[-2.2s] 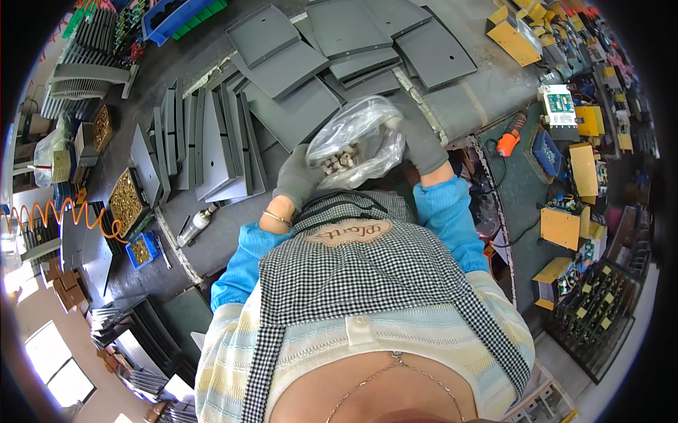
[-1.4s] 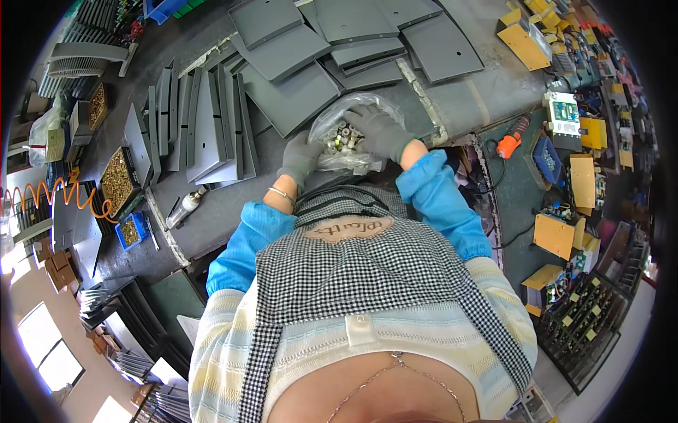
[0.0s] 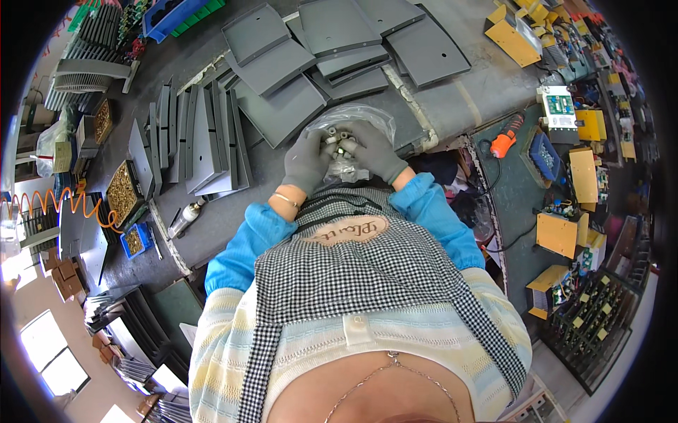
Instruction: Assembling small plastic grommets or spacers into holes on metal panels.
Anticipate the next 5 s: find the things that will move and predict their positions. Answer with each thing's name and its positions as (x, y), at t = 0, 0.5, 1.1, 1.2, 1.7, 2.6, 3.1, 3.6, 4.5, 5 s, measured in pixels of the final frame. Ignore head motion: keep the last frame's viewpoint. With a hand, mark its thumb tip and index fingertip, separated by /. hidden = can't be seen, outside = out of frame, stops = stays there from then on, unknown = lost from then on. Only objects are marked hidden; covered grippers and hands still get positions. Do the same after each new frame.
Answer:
left hand: (332, 144)/(326, 134) (333, 144)/(330, 128) (323, 137)/(325, 129) (324, 139)/(324, 127) (323, 139)/(329, 136) (330, 146)/(325, 128) (324, 142)/(328, 131) (335, 140)/(338, 134) (338, 146)/(342, 144) (338, 148)/(342, 142)
right hand: (344, 143)/(339, 130) (340, 135)/(330, 130) (333, 138)/(327, 129) (334, 134)/(328, 127) (336, 142)/(329, 126) (341, 139)/(336, 129) (338, 143)/(332, 126) (338, 160)/(333, 132) (347, 152)/(343, 140) (350, 156)/(349, 143)

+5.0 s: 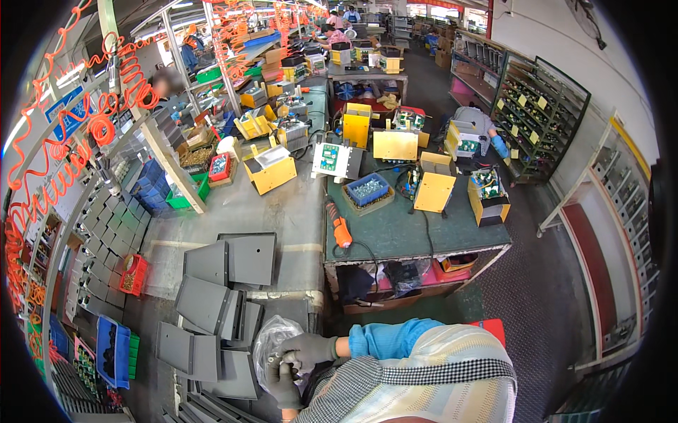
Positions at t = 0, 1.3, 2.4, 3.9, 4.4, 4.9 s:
small white plastic spacer: (275, 358) (273, 365) (273, 369) (265, 393) (269, 396) (266, 388)
left hand: (283, 363)/(282, 358) (275, 368)/(274, 363) (275, 373)/(267, 368) (263, 392)/(273, 391) (265, 393)/(276, 390) (264, 394)/(269, 387)
right hand: (289, 361)/(282, 356) (280, 365)/(271, 360) (268, 364)/(280, 368) (274, 398)/(268, 386) (273, 396)/(265, 391) (269, 392)/(258, 389)

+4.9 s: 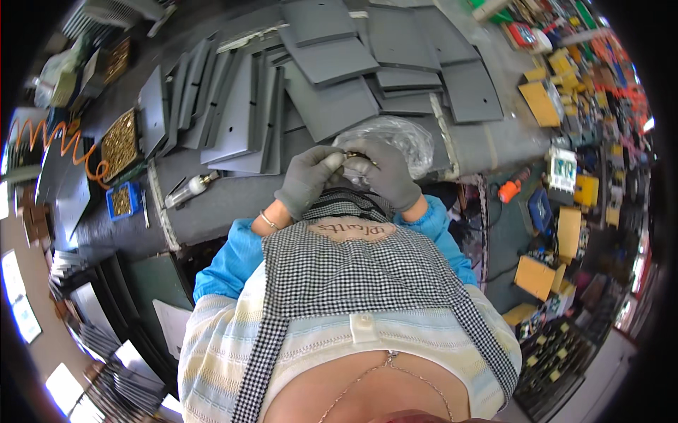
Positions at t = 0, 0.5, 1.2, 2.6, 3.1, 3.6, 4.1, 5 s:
clear plastic bag of spacers: (389, 147) (389, 147) (389, 147) (403, 143) (423, 141) (395, 140) (410, 141) (336, 188)
small white plastic spacer: (349, 155) (363, 164) (357, 147) hidden hidden hidden hidden hidden
left hand: (338, 154)/(344, 155) (357, 160)/(360, 177) (354, 149)/(355, 142) (364, 175)/(371, 159) (402, 164)/(407, 139) (374, 166)/(378, 127) (382, 156)/(369, 141) (309, 214)/(304, 198)
right hand: (350, 165)/(347, 148) (365, 173)/(367, 159) (382, 176)/(389, 158) (431, 159)/(427, 149) (435, 200)/(441, 191) (426, 224)/(429, 218) (432, 150)/(458, 134) (378, 191)/(361, 158)

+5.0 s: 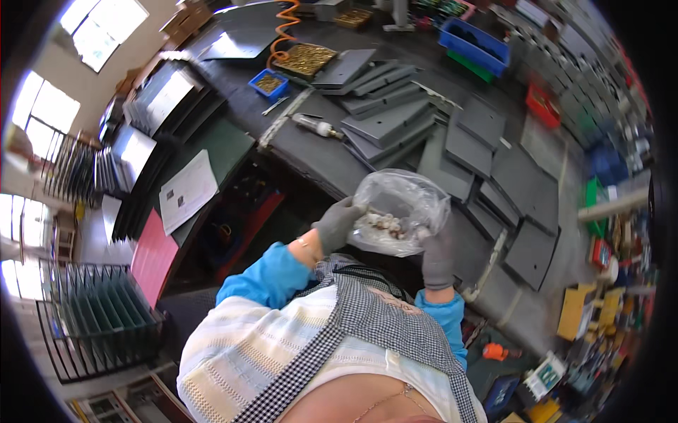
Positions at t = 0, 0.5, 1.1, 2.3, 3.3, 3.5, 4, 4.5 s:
clear plastic bag of spacers: (398, 214) (260, 192) (208, 197) (207, 247) (208, 304) (208, 314) (210, 342) (199, 347)
green air blow gun with orange coiled hose: (293, 80) (293, 80) (310, 78) (243, 145) (203, 249) (205, 286) (201, 325) (181, 323)
left hand: (368, 209)/(373, 202) (246, 217)/(250, 209) (213, 230)/(212, 218) (216, 274)/(215, 263) (220, 319)/(214, 316) (215, 327)/(208, 324) (209, 348)/(207, 347) (197, 354)/(193, 351)
right hand: (423, 232)/(433, 204) (278, 177)/(275, 161) (311, 87)/(311, 81) (240, 155)/(245, 146) (207, 253)/(212, 246) (207, 292)/(217, 290) (201, 322)/(209, 323) (184, 331)/(190, 328)

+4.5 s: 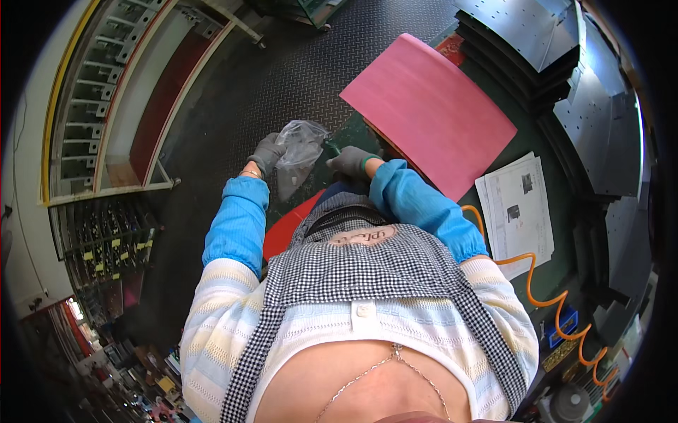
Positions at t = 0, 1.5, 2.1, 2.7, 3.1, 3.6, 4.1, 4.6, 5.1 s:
clear plastic bag of spacers: (299, 153) (306, 127) (306, 127) (312, 115) (310, 122) (304, 116) (311, 120) (309, 122) (305, 125)
green air blow gun with orange coiled hose: (334, 151) (323, 135) (304, 133) (328, 124) (323, 124) (316, 120) (317, 126) stops
left hand: (286, 151)/(289, 140) (298, 111)/(301, 104) (302, 107)/(303, 102) (308, 98)/(310, 93) (307, 107)/(309, 101) (303, 103)/(305, 99) (296, 102)/(298, 99) stops
right hand: (322, 165)/(329, 176) (329, 156)/(338, 159) (310, 154)/(324, 150) (328, 143)/(340, 145) (326, 143)/(336, 145) (320, 139)/(331, 139) (322, 148)/(333, 147) (327, 145)/(333, 141) (303, 143)/(306, 121)

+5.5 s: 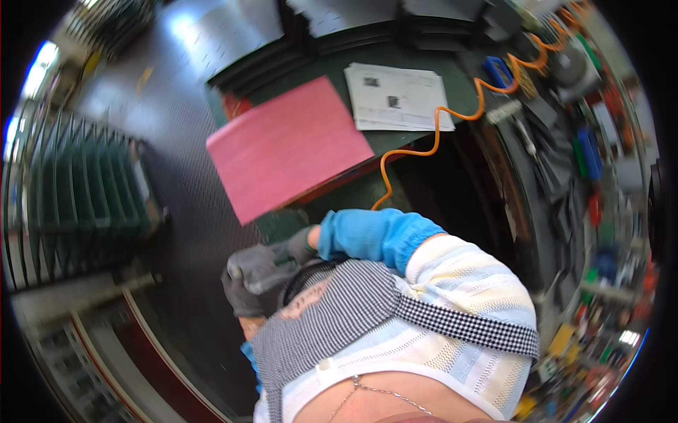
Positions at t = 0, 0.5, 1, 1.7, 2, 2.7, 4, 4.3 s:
clear plastic bag of spacers: (260, 269) (318, 241) (461, 176) (510, 58) (471, 50) hidden (553, 72) (553, 72)
green air blow gun with orange coiled hose: (284, 256) (447, 129) (505, 94) (532, 155) (564, 177) (588, 221) (623, 109) (624, 95)
left hand: (236, 270)/(237, 261) (295, 243)/(297, 238) (447, 163)/(444, 160) (501, 35)/(503, 20) (462, 30)/(460, 21) (584, 208)/(596, 209) (609, 111)/(611, 101) (612, 95)/(612, 99)
right hand: (296, 270)/(275, 266) (458, 144)/(456, 131) (512, 107)/(511, 96) (536, 160)/(538, 154) (567, 174)/(568, 172) (585, 211)/(591, 208) (547, 230)/(549, 225) (537, 225)/(538, 222)

